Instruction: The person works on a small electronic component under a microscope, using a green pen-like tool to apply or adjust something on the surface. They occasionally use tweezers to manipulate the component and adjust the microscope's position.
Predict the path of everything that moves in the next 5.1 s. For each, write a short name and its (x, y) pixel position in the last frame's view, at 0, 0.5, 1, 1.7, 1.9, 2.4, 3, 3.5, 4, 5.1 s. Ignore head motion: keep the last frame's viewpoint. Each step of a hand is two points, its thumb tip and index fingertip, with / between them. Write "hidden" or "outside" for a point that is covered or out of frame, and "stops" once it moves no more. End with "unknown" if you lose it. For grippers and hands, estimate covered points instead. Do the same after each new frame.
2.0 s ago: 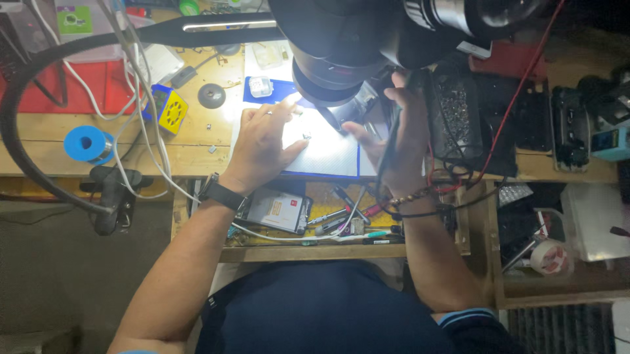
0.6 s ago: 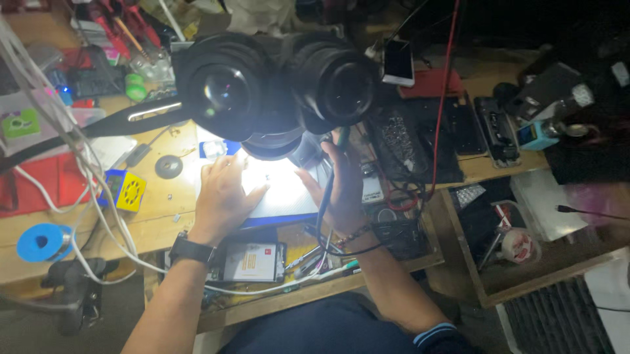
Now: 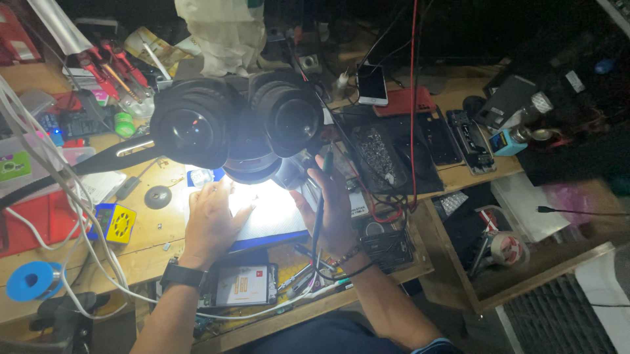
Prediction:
green-tipped corded pen tool: (323, 193) (357, 236) (332, 239) (303, 216) (299, 214) (293, 219) stops
left hand: (252, 206)/(233, 189) (250, 206)/(231, 190) (250, 205)/(231, 184) (253, 207)/(233, 172) (253, 207)/(233, 173) (253, 208)/(236, 175) (253, 207)/(235, 185) stops
right hand: (295, 193)/(312, 169) (343, 225)/(345, 196) (314, 232)/(318, 219) (283, 211)/(284, 198) (279, 208)/(281, 196) (278, 215)/(279, 204) stops

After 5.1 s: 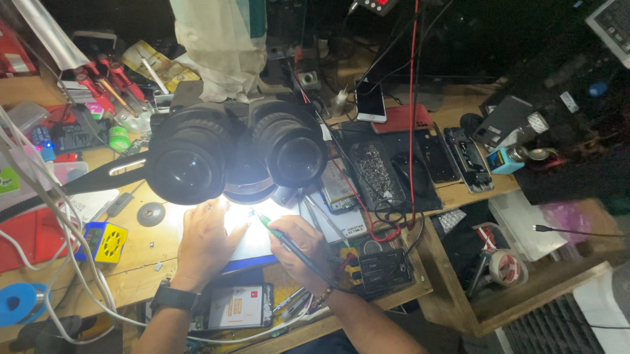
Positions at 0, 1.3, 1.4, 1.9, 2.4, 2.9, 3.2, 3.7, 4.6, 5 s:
green-tipped corded pen tool: (288, 244) (289, 244) (289, 244) (289, 244) (289, 244) (288, 244) (288, 243) (289, 243) (299, 240) (392, 170)
right hand: (272, 236)/(273, 225) (272, 235)/(273, 225) (272, 235)/(273, 225) (271, 236)/(272, 224) (271, 236)/(272, 225) (270, 237)/(271, 225) (272, 236)/(271, 225) (272, 237)/(272, 225) (281, 237)/(283, 226) (370, 155)/(373, 155)

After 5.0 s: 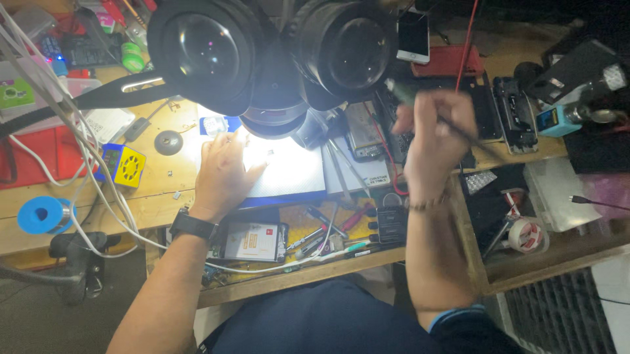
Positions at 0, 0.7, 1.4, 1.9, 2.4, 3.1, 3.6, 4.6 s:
green-tipped corded pen tool: (433, 114) hidden hidden hidden hidden (294, 201) (324, 188) (323, 178)
left hand: (265, 165)/(248, 138) (264, 165)/(249, 138) (268, 162)/(249, 125) (271, 157)/(257, 117) (266, 159)/(254, 143) (266, 166)/(248, 128) (268, 164)/(246, 122) (265, 164)/(248, 140)
right hand: (410, 94)/(413, 96) (346, 11)/(349, 13) (367, 4)/(370, 7) unknown

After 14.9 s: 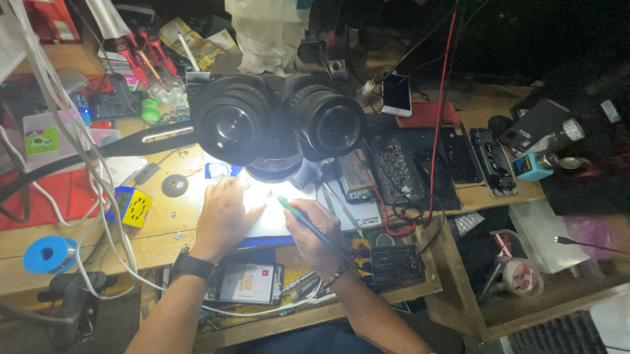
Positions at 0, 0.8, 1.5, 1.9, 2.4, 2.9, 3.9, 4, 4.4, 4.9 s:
green-tipped corded pen tool: (309, 225) (309, 225) (309, 208) (310, 219) (309, 226) (310, 226) (310, 226) (310, 226) (310, 221) (311, 221)
left hand: (262, 208)/(249, 184) (266, 206)/(251, 185) (265, 196)/(250, 159) (263, 204)/(249, 187) (263, 207)/(249, 186) (262, 207)/(249, 185) (261, 207)/(247, 184) (262, 207)/(248, 185) (263, 204)/(249, 184) (264, 203)/(248, 171)

